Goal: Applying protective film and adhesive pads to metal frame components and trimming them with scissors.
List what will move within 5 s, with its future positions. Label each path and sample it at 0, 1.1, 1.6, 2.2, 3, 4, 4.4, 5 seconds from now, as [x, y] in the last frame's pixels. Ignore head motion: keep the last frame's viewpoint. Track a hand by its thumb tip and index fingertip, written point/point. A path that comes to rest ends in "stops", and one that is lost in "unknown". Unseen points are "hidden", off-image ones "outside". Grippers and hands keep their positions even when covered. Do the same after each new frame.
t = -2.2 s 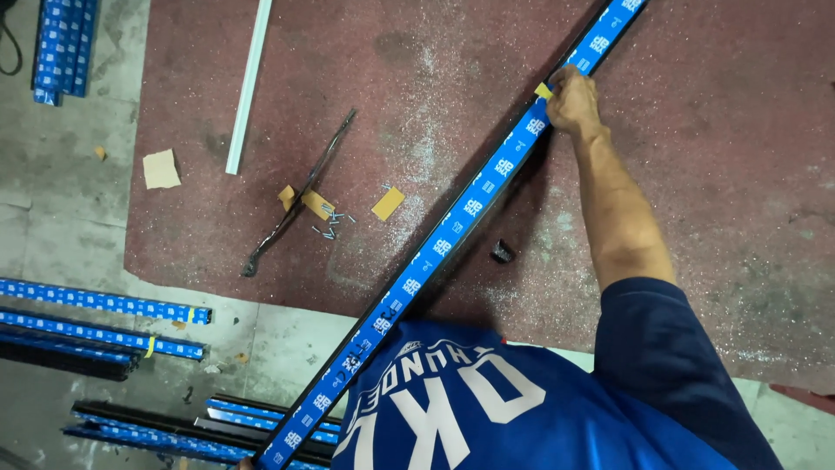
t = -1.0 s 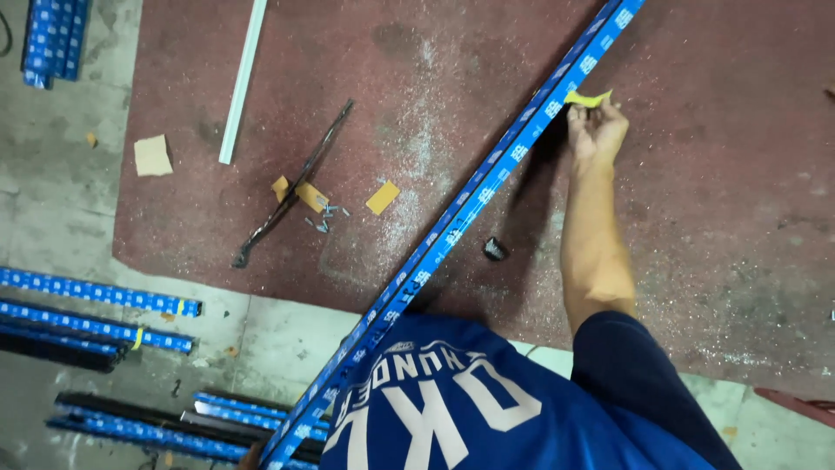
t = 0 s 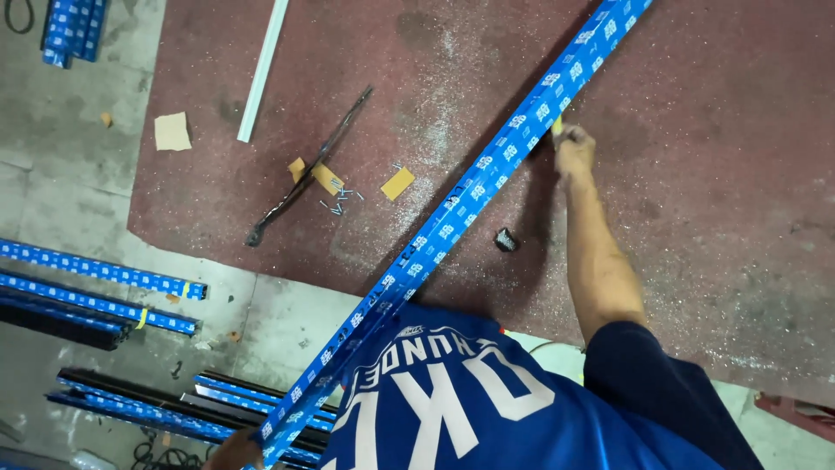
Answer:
long metal profile with blue film: hidden [426, 194] [441, 132] [433, 143] [423, 173] [423, 204] [413, 232] [446, 241]
yellow tape strip: [557, 127] [492, 273] [471, 278] [443, 285] stops
right hand: [558, 138]/[558, 134] [494, 265]/[489, 245] [420, 294]/[412, 266] [467, 61]/[460, 66] [443, 151]/[443, 151] [417, 291]/[408, 269] [440, 306]/[440, 287] [596, 291]/[608, 272]

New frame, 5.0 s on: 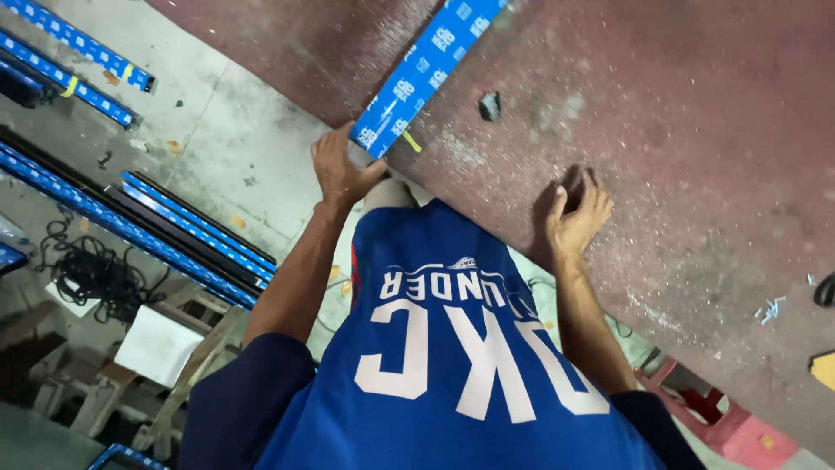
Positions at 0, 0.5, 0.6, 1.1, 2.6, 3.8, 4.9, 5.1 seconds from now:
long metal profile with blue film: [428, 68] [493, 57] [496, 41] [549, 97] [576, 137] [607, 134] [601, 122] [594, 128]
black-handled scissors: [826, 290] [826, 290] [826, 290] outside [585, 232] [592, 230] [536, 255] [550, 218]
left hand: [386, 154]/[355, 124] [434, 161]/[410, 126] [433, 163]/[408, 125] [503, 199]/[487, 176] [502, 206]/[497, 183] [552, 227]/[516, 201] [541, 224]/[511, 201] [540, 226]/[507, 201]
right hand: [560, 187]/[582, 170] [577, 205]/[596, 190] [617, 213]/[636, 199] [834, 264]/outside [574, 230]/[576, 211] [600, 240]/[584, 220] [565, 256]/[531, 245] [569, 230]/[536, 205]

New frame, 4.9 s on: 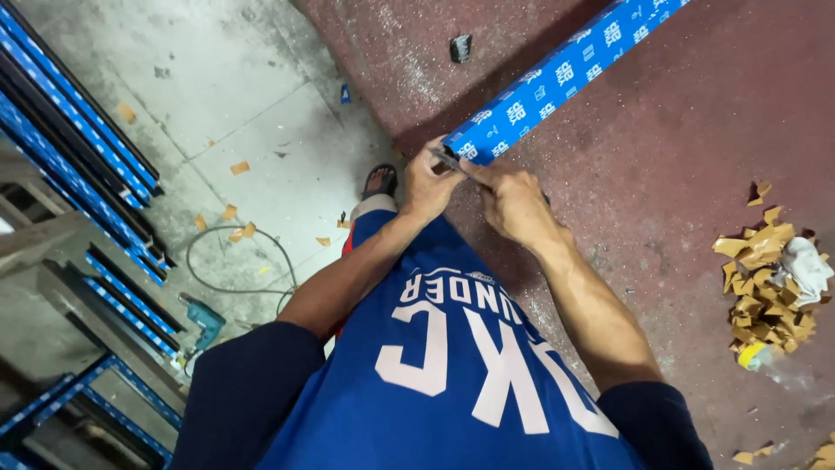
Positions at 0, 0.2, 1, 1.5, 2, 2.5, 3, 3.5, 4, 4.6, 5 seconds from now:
long metal profile with blue film: [558, 76] [549, 83] [530, 95] [531, 94] [520, 109] [539, 105] [537, 106] [539, 108] [540, 114] stops
black-handled scissors: [467, 171] [492, 137] [530, 141] [493, 189] [549, 191] [549, 191] [549, 191] [549, 191] [550, 191] [546, 200] [540, 210]
small scrap of black-backed protective film: hidden hidden hidden hidden hidden [458, 164] [475, 157] [493, 144] [504, 148] [497, 156] [499, 154]
left hand: [475, 164]/[453, 138] [474, 168]/[449, 139] [467, 147]/[449, 135] [467, 146]/[450, 134] [446, 181]/[436, 148] [443, 184]/[446, 155] [466, 191]/[450, 146] [470, 191]/[456, 146] [473, 150]/[516, 121] [492, 131]/[484, 142] [498, 128]/[488, 138]
right hand: [490, 194]/[462, 171] [500, 172]/[479, 132] [523, 176]/[526, 148] [484, 212]/[478, 196] [499, 188]/[512, 167] [451, 179]/[463, 171] [477, 160]/[479, 159] [506, 141]/[509, 140] [536, 218]/[542, 204] [544, 234]/[550, 215] [538, 245]/[549, 213]

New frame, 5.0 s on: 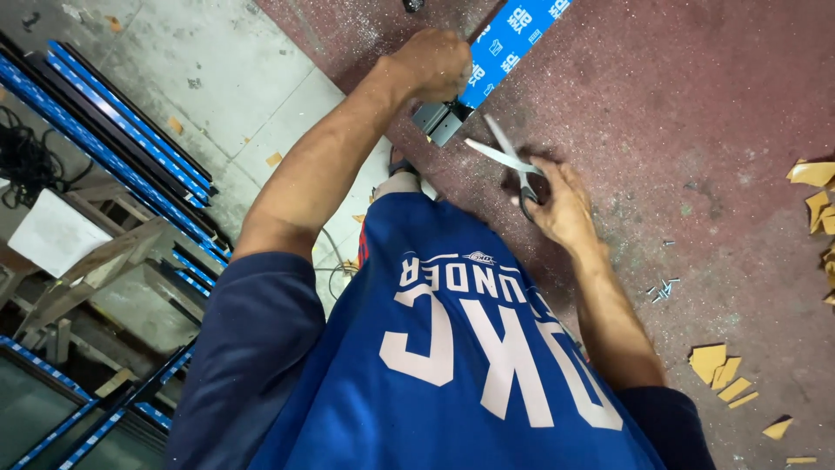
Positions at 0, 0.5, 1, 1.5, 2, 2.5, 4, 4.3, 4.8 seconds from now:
long metal profile with blue film: [500, 52] [500, 52] [500, 52] [500, 52] [500, 52] [500, 52] [493, 67] [480, 78] [474, 83]
black-handled scissors: [518, 163] [476, 132] [491, 136] [573, 158] stops
small scrap of black-backed protective film: [459, 107] [452, 102] [447, 30] [425, 199] [501, 197] [506, 196] [506, 196] hidden hidden
tan adhesive pad: [725, 372] [725, 372] [725, 372] [725, 372] [725, 372] [733, 364] [436, 129] stops
left hand: [456, 77]/[443, 91] [457, 73]/[442, 85] [441, 39]/[455, 34] [441, 195]/[441, 193] [556, 240]/[567, 210] [609, 318]/[606, 308] [455, 155]/[412, 109] [449, 148]/[418, 112] [448, 142]/[417, 112]
right hand: [525, 202]/[533, 164] [488, 155]/[490, 123] [501, 174]/[509, 134] [560, 186]/[589, 184] [632, 274]/[647, 272] [733, 376]/[738, 370] [446, 136]/[452, 135] [454, 135]/[458, 134] [454, 142]/[452, 129]

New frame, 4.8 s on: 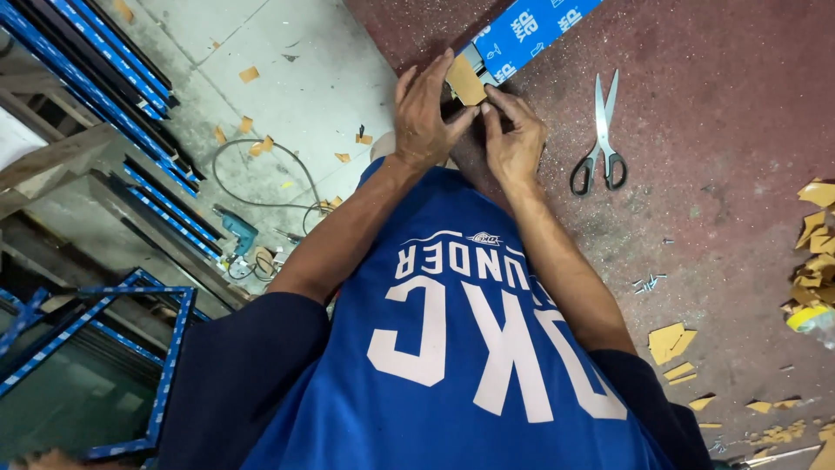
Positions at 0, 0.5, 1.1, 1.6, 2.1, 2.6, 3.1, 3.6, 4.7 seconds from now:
tan adhesive pad: [465, 81] [468, 83] [463, 84] [462, 83] [470, 87] [483, 105] [479, 107] [480, 108] [464, 118]
left hand: [477, 101]/[451, 60] [479, 103]/[453, 62] [478, 111]/[466, 83] [479, 112]/[444, 63] [484, 113]/[450, 70] [492, 139]/[488, 110] [489, 137]/[485, 113] [489, 138]/[487, 113] [447, 115]/[448, 119]
right hand: [486, 104]/[488, 88] [497, 107]/[500, 90] [481, 94]/[499, 97] [480, 92]/[501, 94] [506, 105]/[513, 94] [505, 123]/[518, 111] [502, 123]/[517, 113] [504, 122]/[526, 127] [522, 134]/[545, 142]

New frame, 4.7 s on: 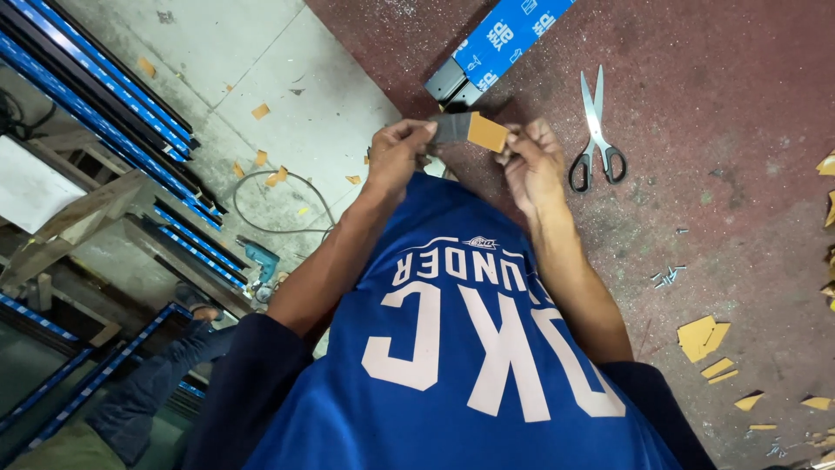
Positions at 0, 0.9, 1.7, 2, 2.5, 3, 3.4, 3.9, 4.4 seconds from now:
tan adhesive pad: [451, 128] [458, 123] [450, 106] [447, 94] stops
tan backing paper: [488, 132] hidden hidden hidden [535, 138] stops
left hand: [434, 127]/[436, 130] [455, 143]/[451, 152] [463, 131]/[433, 78] [460, 115]/[426, 67] [459, 108]/[429, 62] stops
right hand: [510, 137]/[533, 142] [468, 139]/[483, 130] [472, 118]/[481, 101] [476, 112]/[493, 101] [476, 118]/[481, 109] [479, 123]/[482, 109] [478, 124]/[480, 108] [478, 122]/[481, 108] [456, 99]/[488, 95]

